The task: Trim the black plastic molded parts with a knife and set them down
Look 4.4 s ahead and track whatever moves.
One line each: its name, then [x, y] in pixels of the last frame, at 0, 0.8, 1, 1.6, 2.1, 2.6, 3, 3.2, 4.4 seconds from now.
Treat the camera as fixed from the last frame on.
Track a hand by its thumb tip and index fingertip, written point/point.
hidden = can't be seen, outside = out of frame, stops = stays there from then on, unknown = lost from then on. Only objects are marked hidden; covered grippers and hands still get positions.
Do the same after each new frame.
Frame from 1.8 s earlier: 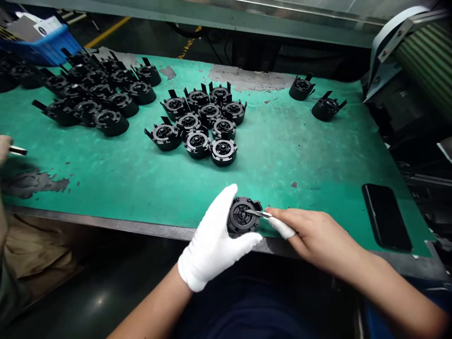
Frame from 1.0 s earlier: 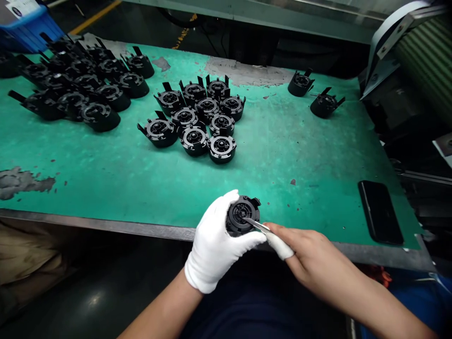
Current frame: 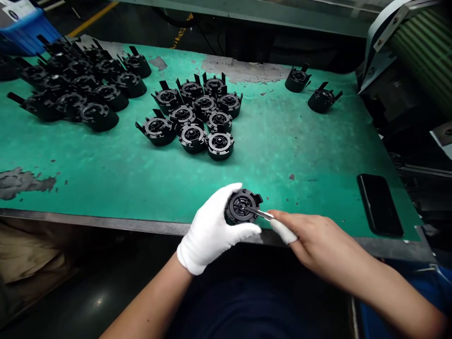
black plastic molded part: [242, 207] [241, 212] [241, 211] [241, 212] [243, 210] [243, 211] [234, 203] [233, 202] [241, 210]
left hand: [259, 231]/[241, 186] [258, 226]/[238, 198] [258, 226]/[237, 198] [259, 225]/[238, 199] [262, 224]/[239, 202] [262, 223]/[239, 202] [244, 231]/[239, 186] [242, 230]/[242, 184] [261, 228]/[237, 192]
right hand: [286, 228]/[266, 214] [275, 220]/[263, 208] [276, 220]/[264, 209] [279, 222]/[266, 206] [281, 225]/[268, 211] [291, 225]/[277, 214] [282, 214]/[266, 207] [279, 212]/[261, 206] [285, 237]/[262, 223]

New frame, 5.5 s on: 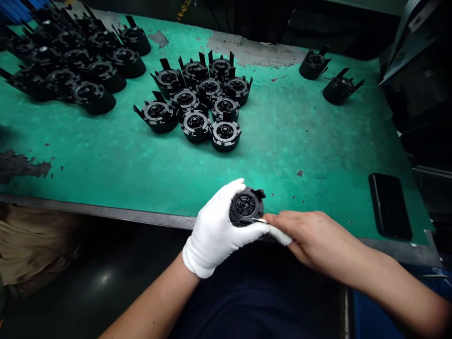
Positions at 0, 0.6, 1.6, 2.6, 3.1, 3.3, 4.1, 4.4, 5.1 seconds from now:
black plastic molded part: [246, 206] [238, 202] [244, 204] [243, 203] [245, 201] [246, 203] [237, 199] [239, 199] [235, 197]
small metal trimming knife: [262, 220] [261, 211] [258, 201] [267, 210] [265, 214] [261, 213] [257, 225] [250, 238] [288, 226]
left hand: [267, 228]/[247, 184] [251, 217]/[229, 172] [256, 211]/[233, 180] [254, 216]/[242, 178] [254, 217]/[248, 178] [254, 218]/[251, 179] [252, 211]/[228, 178] [251, 210]/[229, 179] [247, 208]/[223, 180]
right hand: [291, 236]/[260, 225] [285, 221]/[264, 209] [275, 213]/[264, 199] [287, 222]/[266, 213] [293, 228]/[265, 216] [290, 222]/[264, 215] [267, 243]/[259, 243] [244, 268]/[239, 269] [296, 242]/[266, 258]

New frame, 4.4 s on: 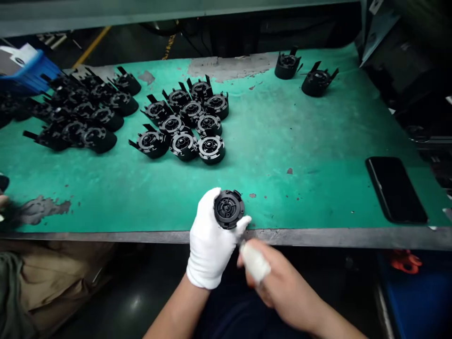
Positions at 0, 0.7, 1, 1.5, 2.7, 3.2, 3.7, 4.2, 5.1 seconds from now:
black plastic molded part: [229, 208] [225, 207] [207, 206] [210, 203] [232, 242] [239, 239] [237, 241] [237, 245] [231, 250]
small metal trimming knife: [242, 245] [267, 230] [283, 192] [239, 206] [264, 248] [251, 244] [249, 245] [258, 267] [252, 252]
left hand: [244, 217]/[217, 191] [239, 215]/[212, 192] [194, 209]/[180, 178] [223, 214]/[205, 180] [213, 238]/[220, 213] [240, 245]/[234, 226] [244, 259]/[232, 228] [236, 248]/[234, 232] [236, 252]/[221, 224]
right hand: [237, 275]/[233, 277] [271, 245]/[252, 264] [282, 205]/[272, 198] [258, 214]/[240, 203] [235, 265]/[234, 233] [261, 248]/[252, 268] [256, 245]/[258, 270] [245, 274]/[247, 249] [262, 265]/[252, 272]

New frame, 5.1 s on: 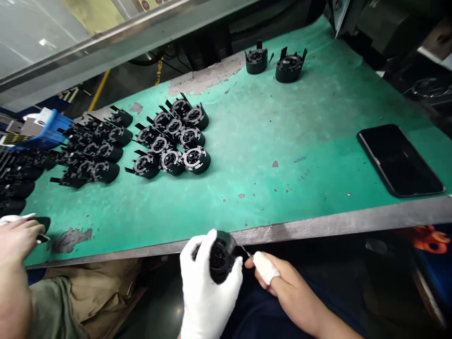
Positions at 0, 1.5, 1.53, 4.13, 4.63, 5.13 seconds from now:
black plastic molded part: [221, 256] [221, 264] [221, 264] [153, 178] stops
black plastic molded part: hidden hidden hidden hidden outside [233, 201]
small metal trimming knife: [249, 254] [238, 251] [238, 251] hidden hidden hidden
left hand: [231, 256]/[210, 232] [233, 256]/[223, 255] [233, 256]/[223, 255] unknown
right hand: [259, 266]/[251, 274] [245, 256]/[238, 265] [245, 255]/[238, 266] [204, 153]/[206, 148] unknown

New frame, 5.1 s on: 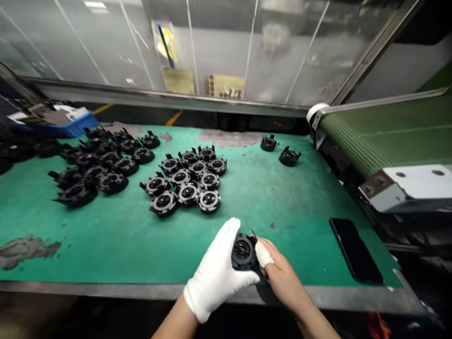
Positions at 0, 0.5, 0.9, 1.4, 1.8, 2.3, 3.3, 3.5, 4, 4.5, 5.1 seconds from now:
black plastic molded part: [243, 251] [242, 259] [241, 260] [229, 248] [233, 257] [229, 253] [217, 259] [221, 258] [221, 258] [222, 261] [227, 263]
small metal trimming knife: hidden [264, 260] [283, 225] [249, 245] [276, 213] [252, 236] [242, 257] [236, 260] [237, 260] [238, 256] [241, 262]
left hand: [246, 272]/[233, 224] [249, 277]/[243, 229] [238, 275]/[241, 231] [245, 263]/[226, 222] [235, 269]/[234, 227] [237, 262]/[221, 227] [225, 279]/[216, 232] [237, 276]/[221, 235] [239, 275]/[223, 234] [240, 271]/[222, 235] [246, 291]/[222, 232]

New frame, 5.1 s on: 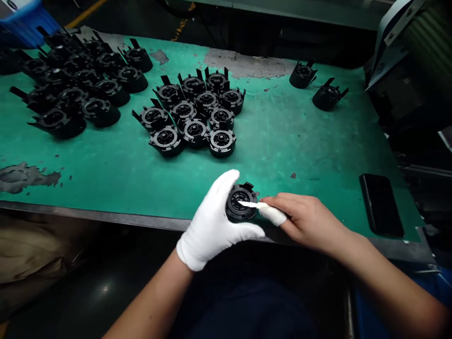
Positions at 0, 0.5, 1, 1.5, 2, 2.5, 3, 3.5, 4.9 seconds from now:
small metal trimming knife: [254, 204] [255, 199] [256, 191] [257, 206] [258, 203] [264, 210] [259, 191] hidden [266, 200]
left hand: [261, 229]/[236, 171] [263, 218]/[238, 177] [263, 218]/[239, 178] [263, 218]/[240, 178] [265, 219]/[242, 177] [264, 220]/[241, 178] [265, 219]/[243, 178] [264, 219]/[243, 178] [262, 222]/[244, 181]
right hand: [275, 215]/[259, 206] [276, 209]/[259, 200] [279, 202]/[267, 195] [274, 221]/[265, 222] [276, 216]/[268, 218] [289, 214]/[277, 218] [282, 194]/[263, 190] unknown

